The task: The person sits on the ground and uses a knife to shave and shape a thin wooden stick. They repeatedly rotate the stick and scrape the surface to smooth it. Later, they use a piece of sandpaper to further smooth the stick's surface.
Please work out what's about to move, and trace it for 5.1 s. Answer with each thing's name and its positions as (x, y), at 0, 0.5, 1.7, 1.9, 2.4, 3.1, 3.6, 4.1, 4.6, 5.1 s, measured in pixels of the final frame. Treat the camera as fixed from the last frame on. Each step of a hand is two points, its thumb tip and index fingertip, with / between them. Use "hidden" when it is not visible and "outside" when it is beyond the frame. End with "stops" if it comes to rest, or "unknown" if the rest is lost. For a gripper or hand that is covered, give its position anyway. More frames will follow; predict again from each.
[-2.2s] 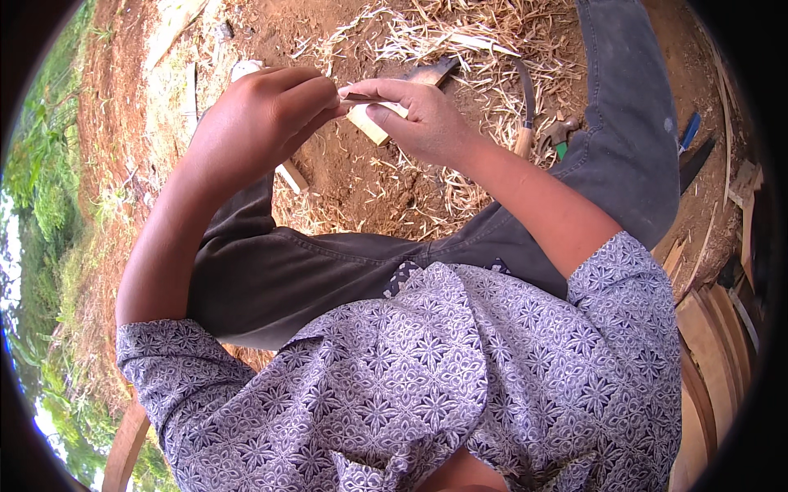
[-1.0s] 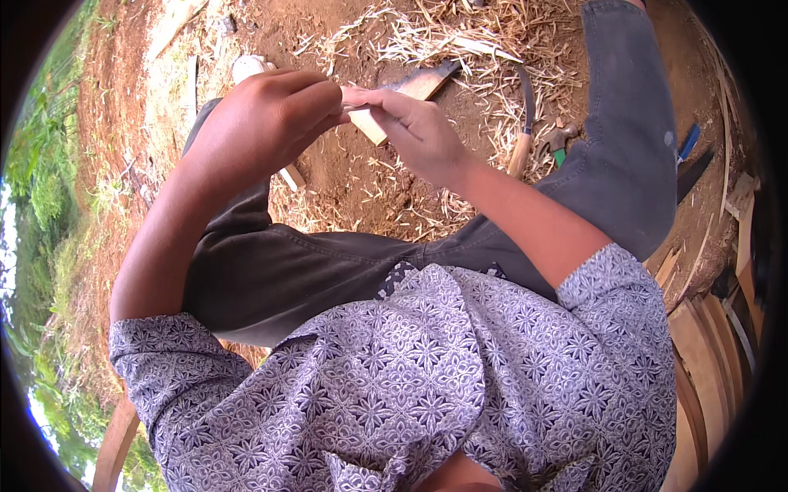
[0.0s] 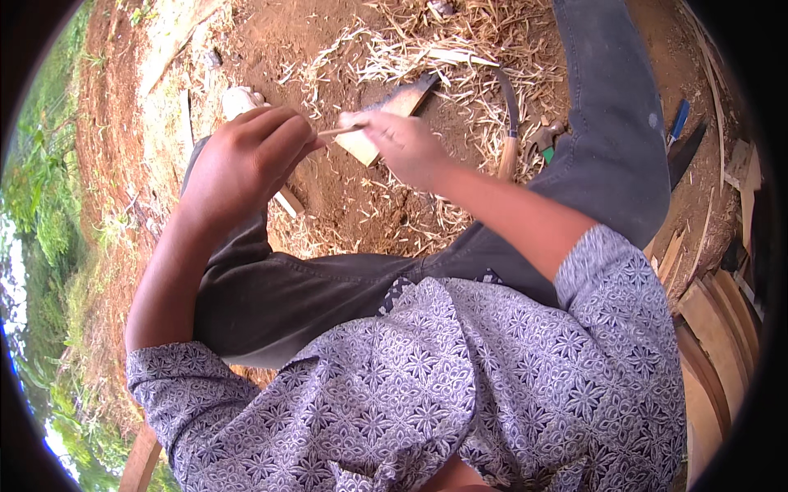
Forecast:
thin wooden stick: (340, 130) (327, 139) (341, 130) (331, 125) (347, 128) (342, 124) (323, 132) (336, 128) (350, 124) (328, 137)
small piece of sandpaper: (359, 125) (339, 140) (363, 122) (350, 119) (367, 121) (369, 120) (343, 133) (325, 152) (380, 71) (333, 122)
left hand: (312, 144)/(295, 142) (317, 149)/(303, 148) (319, 146)/(290, 146) (314, 145)/(281, 146) (315, 139)/(284, 143) (306, 134)/(281, 140) (303, 134)/(271, 143) (314, 146)/(274, 153) (307, 141)/(269, 148) (324, 149)/(287, 150)
right hand: (371, 128)/(351, 123) (361, 129)/(339, 121) (359, 126)/(339, 123) (356, 125)/(335, 118) (354, 129)/(338, 123) (355, 124)/(342, 118) (357, 130)/(342, 124) (347, 142)/(331, 137) (386, 70)/(367, 64) (343, 119)/(329, 121)

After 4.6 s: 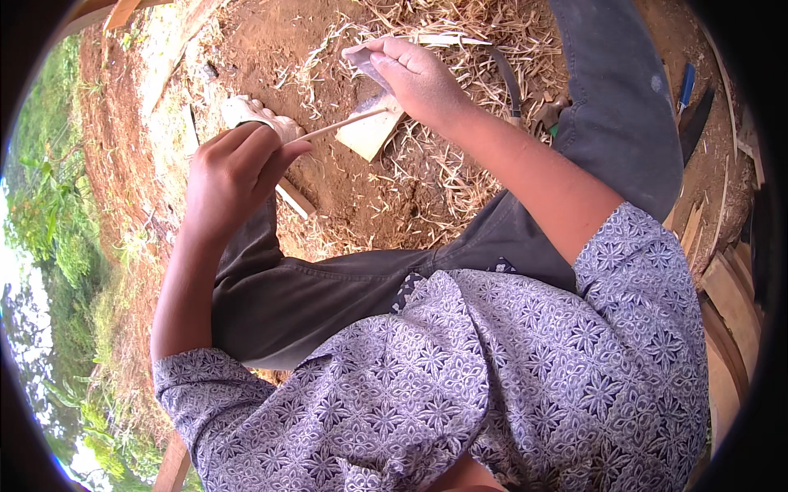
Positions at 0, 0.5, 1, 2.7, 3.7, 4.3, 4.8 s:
thin wooden stick: (340, 124) (319, 140) (339, 124) (299, 159) (294, 177) stops
small piece of sandpaper: (367, 64) (327, 122) (400, 22) (338, 124) (349, 102) (368, 94) (338, 110)
left hand: (300, 147)/(262, 159) (316, 153)/(280, 160) (290, 145)/(292, 136) (275, 166)/(273, 159) (268, 149)/(264, 144) (276, 152)/(273, 144) (280, 151)/(276, 142)
right hand: (372, 63)/(353, 59) (337, 118)/(324, 121) (405, 16)/(383, 13) (352, 131)/(338, 119) (353, 123)/(338, 94) (361, 119)/(368, 99) (335, 120)/(328, 81)

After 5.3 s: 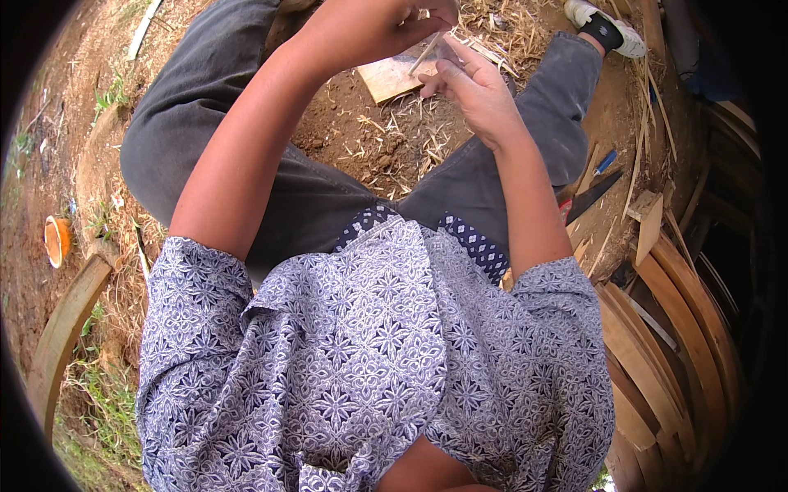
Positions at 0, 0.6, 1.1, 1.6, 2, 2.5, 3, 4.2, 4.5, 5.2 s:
thin wooden stick: (425, 53) (419, 55) (422, 48) (417, 56) (418, 56) (397, 69) (391, 91) (404, 89) (395, 85) (400, 75)
small piece of sandpaper: (448, 55) (434, 66) (418, 84) (414, 86) (418, 74) (400, 96) (393, 109) (412, 101) (397, 109) (412, 93)
left hand: (439, 26)/(442, 20) (442, 26)/(443, 21) (442, 29)/(439, 21) (434, 20)/(430, 12) (423, 24)/(421, 15) (381, 72)/(388, 61) (352, 110)/(360, 103) (381, 110)/(379, 106) (377, 107)/(373, 102) (368, 90)/(373, 83)
right hand: (443, 61)/(434, 38) (427, 71)/(430, 41) (418, 82)/(415, 59) (411, 84)/(417, 55) (410, 83)/(412, 54) (401, 100)/(389, 63) (397, 109)/(377, 74) (401, 104)/(388, 73) (395, 104)/(381, 75) (399, 93)/(385, 71)

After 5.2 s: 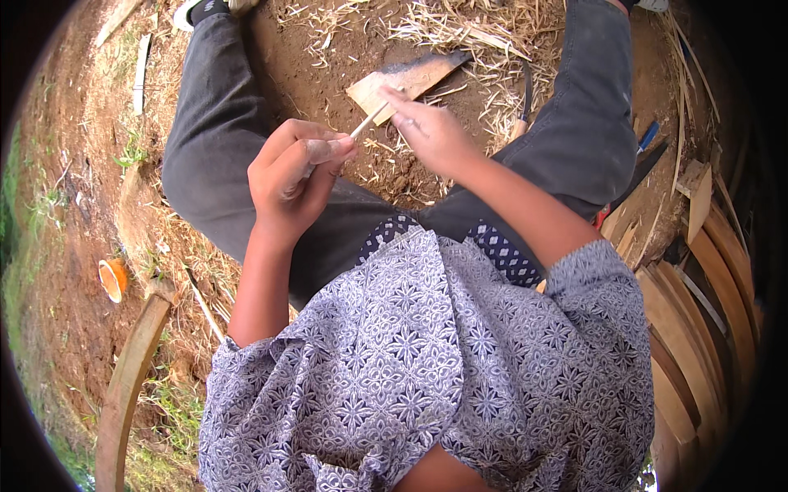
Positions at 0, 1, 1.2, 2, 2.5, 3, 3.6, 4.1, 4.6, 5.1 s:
thin wooden stick: (372, 117) (368, 106) (379, 98) (346, 102) (362, 95) (361, 87) (378, 89) (359, 67) hidden hidden
small piece of sandpaper: (403, 116) (395, 120) (383, 141) (373, 126) (375, 123) (351, 120) (411, 104) hidden hidden hidden
left hand: (343, 143)/(342, 139) (347, 130)/(348, 121) (343, 133)/(343, 124) (320, 120)/(308, 121) (320, 110)/(307, 116) (297, 95)/(290, 102) (329, 96)/(321, 104) (345, 69)/(328, 78) (436, 129)/(428, 126) (417, 127)/(407, 127)
right hand: (387, 121)/(368, 97) (385, 127)/(369, 92) (381, 126)/(362, 95) (371, 115)/(351, 82) (381, 109)/(363, 81) (359, 108)/(339, 77) (395, 99)/(381, 73) (369, 90)/(355, 56) (407, 103)/(394, 83) (402, 107)/(392, 77)

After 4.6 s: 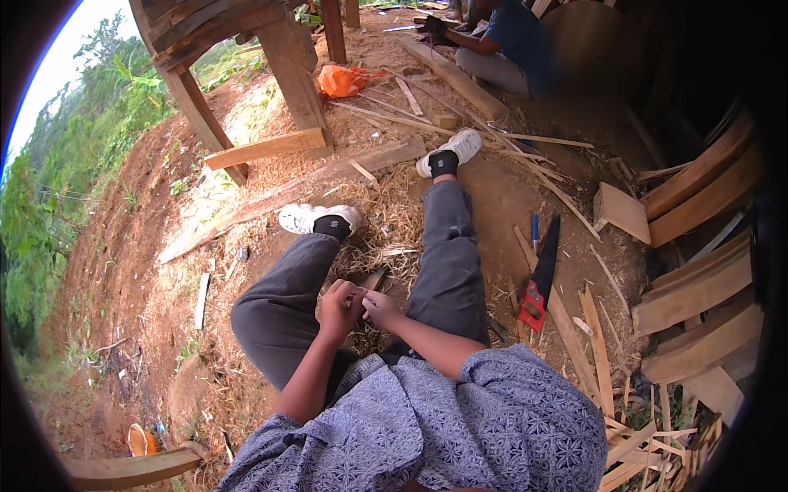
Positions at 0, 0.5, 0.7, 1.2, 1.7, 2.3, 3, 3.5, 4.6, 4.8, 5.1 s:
small piece of sandpaper: hidden hidden hidden hidden hidden hidden (357, 293) (364, 299) (358, 295) (364, 299) (374, 284)
left hand: (363, 293)/(359, 293) (351, 291)/(347, 292) (341, 287)/(334, 288) (336, 271)/(329, 275) (332, 271)/(324, 276) (329, 271)/(323, 275) (329, 268)/(324, 273) (329, 263)/(324, 268) (314, 268)/(310, 273) (313, 272)/(310, 276) (321, 280)/(321, 275)
right hand: (363, 300)/(356, 293) (358, 300)/(352, 288) (350, 294)/(341, 275) (355, 290)/(351, 279) (355, 293)/(349, 281) (354, 292)/(346, 280) (349, 291)/(343, 280) (358, 294)/(352, 281) (348, 295)/(339, 282) (364, 299)/(354, 289) (375, 293)/(370, 278)

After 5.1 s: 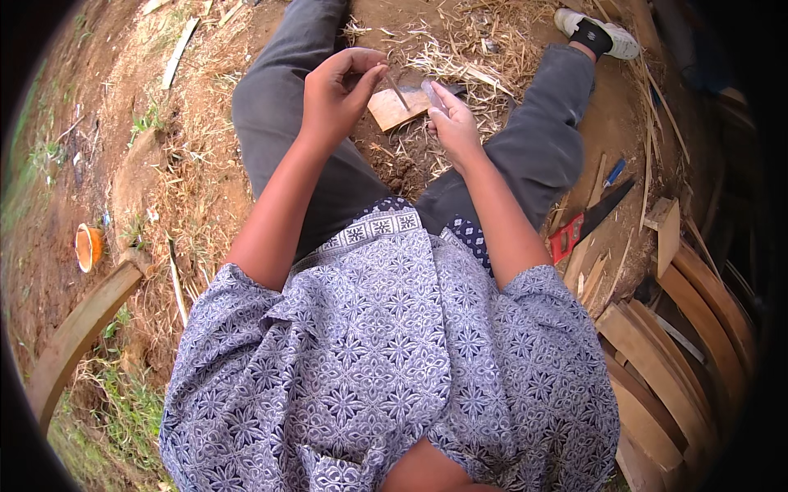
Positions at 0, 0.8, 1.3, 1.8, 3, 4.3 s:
thin wooden stick: (396, 90) (402, 80) (389, 69) (391, 75) (385, 82) (392, 91)
small piece of sandpaper: (435, 97) (410, 91) (403, 104) (401, 105) (406, 108) (369, 112)
left hand: (379, 67)/(381, 60) (393, 67)/(402, 56) (375, 58)/(374, 55) (378, 65)/(376, 64) (357, 69)/(355, 69) (341, 76)/(342, 75)
right hand: (432, 110)/(432, 86) (405, 103)/(404, 74) (398, 104)/(396, 74) (402, 107)/(400, 77) (395, 110)/(394, 84) (381, 111)/(377, 80)

